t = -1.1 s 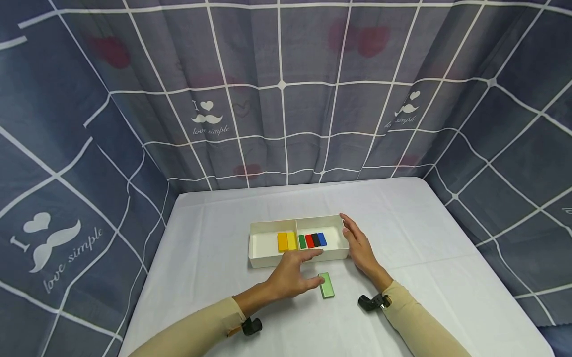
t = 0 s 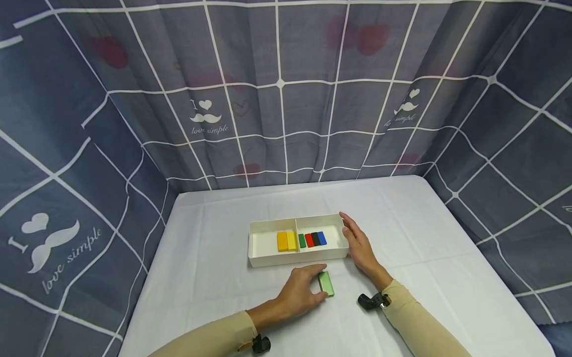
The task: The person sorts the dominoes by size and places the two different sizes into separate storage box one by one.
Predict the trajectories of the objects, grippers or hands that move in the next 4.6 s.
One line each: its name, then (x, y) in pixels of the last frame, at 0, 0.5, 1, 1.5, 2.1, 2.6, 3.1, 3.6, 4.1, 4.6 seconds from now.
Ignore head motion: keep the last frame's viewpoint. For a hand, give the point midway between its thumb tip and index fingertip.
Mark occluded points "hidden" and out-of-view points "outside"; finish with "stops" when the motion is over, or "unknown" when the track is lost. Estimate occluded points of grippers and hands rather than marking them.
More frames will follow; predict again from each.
light green domino: (326, 284) (326, 284) (326, 283) (325, 280) (322, 267) (309, 245) (289, 228) (275, 231) (269, 236) (270, 240)
left hand: (326, 283) (326, 285) (326, 286) (325, 282) (322, 268) (309, 247) (287, 230) (274, 232) (269, 237) (271, 241)

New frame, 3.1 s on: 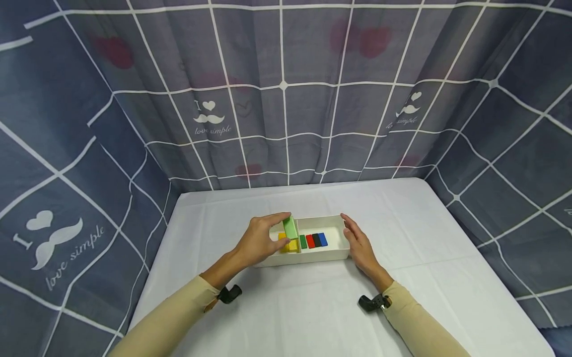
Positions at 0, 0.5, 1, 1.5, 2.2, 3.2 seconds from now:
light green domino: (290, 228) (277, 231) (271, 236) (272, 240) stops
left hand: (289, 230) (275, 232) (270, 237) (272, 242) stops

